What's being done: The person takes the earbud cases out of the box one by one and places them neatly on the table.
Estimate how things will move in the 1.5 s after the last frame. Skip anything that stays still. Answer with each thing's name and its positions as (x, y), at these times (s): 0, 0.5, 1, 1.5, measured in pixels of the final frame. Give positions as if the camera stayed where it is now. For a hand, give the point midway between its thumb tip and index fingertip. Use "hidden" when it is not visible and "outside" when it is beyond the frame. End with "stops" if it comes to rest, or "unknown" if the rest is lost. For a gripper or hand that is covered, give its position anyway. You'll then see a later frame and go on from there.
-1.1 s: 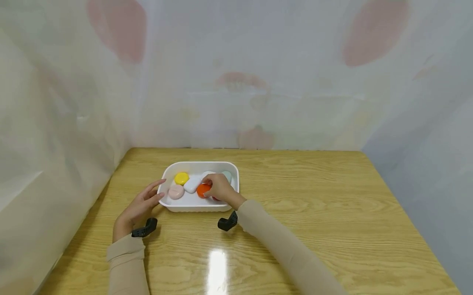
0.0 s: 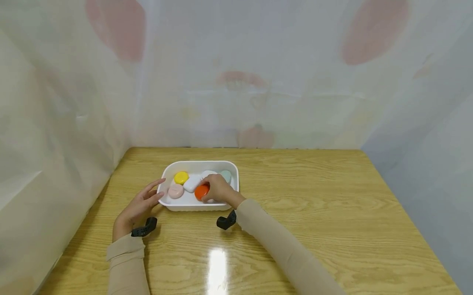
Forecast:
orange round earbud case: (202, 193) (207, 182) (229, 176) (246, 174)
right hand: (198, 195) (205, 184) (226, 178) (245, 176)

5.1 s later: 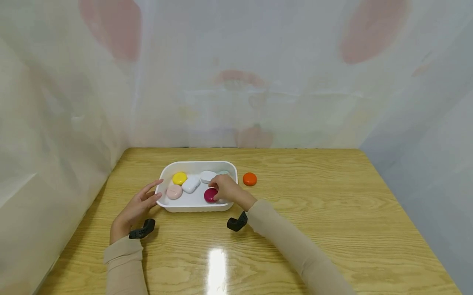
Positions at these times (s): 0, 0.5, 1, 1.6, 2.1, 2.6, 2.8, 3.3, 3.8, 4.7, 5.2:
magenta round earbud case: (211, 195) (209, 197) (208, 196) (211, 188) (230, 180) (246, 183) (247, 189) (249, 194) stops
right hand: (209, 195) (206, 199) (205, 199) (208, 190) (228, 182) (244, 185) (245, 191) (246, 196) (246, 196) (239, 184) (216, 186)

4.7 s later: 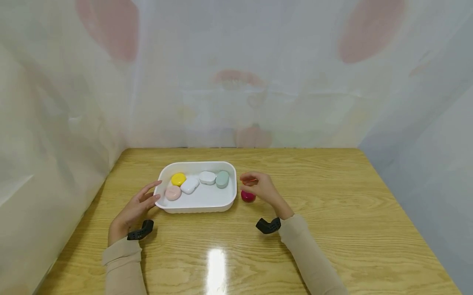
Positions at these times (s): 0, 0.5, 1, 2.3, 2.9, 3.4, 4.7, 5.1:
white oval earbud case: (208, 177) (208, 177) (208, 177) (206, 178) (203, 176) (215, 176) (263, 177) (266, 179)
right hand: (239, 184) (216, 186) (205, 181) (205, 181) (202, 178) (215, 178) (264, 178) (267, 180)

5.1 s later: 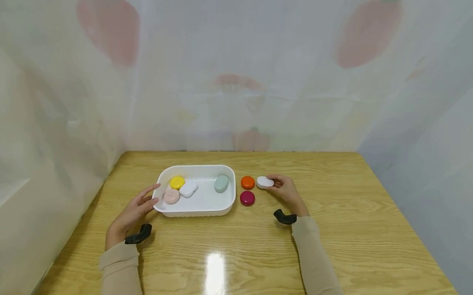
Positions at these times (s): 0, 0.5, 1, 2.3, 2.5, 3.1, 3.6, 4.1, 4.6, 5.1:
right hand: (266, 183) (266, 182) (267, 176) (214, 187) (204, 188) (191, 188) stops

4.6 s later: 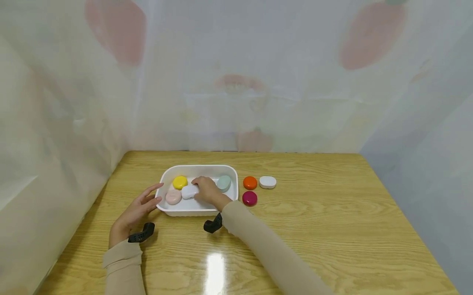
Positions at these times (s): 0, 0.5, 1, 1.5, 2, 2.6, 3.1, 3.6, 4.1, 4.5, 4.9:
white rectangular earbud case: (190, 192) (192, 190) (205, 192) (227, 191) (247, 193) (267, 198) stops
right hand: (191, 191) (192, 190) (206, 193) (229, 194) (248, 195) (270, 200) (273, 200) (272, 200) (265, 195) (237, 193) (209, 197)

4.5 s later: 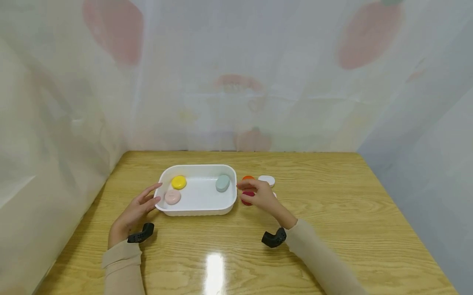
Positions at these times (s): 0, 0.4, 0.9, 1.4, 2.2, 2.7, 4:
pale pink round earbud case: (172, 197) (172, 197) (172, 197) (171, 197) (171, 198) (172, 196) (206, 193)
right hand: (236, 193) (208, 196) (182, 198) (171, 195) (168, 199) (168, 198) (203, 195)

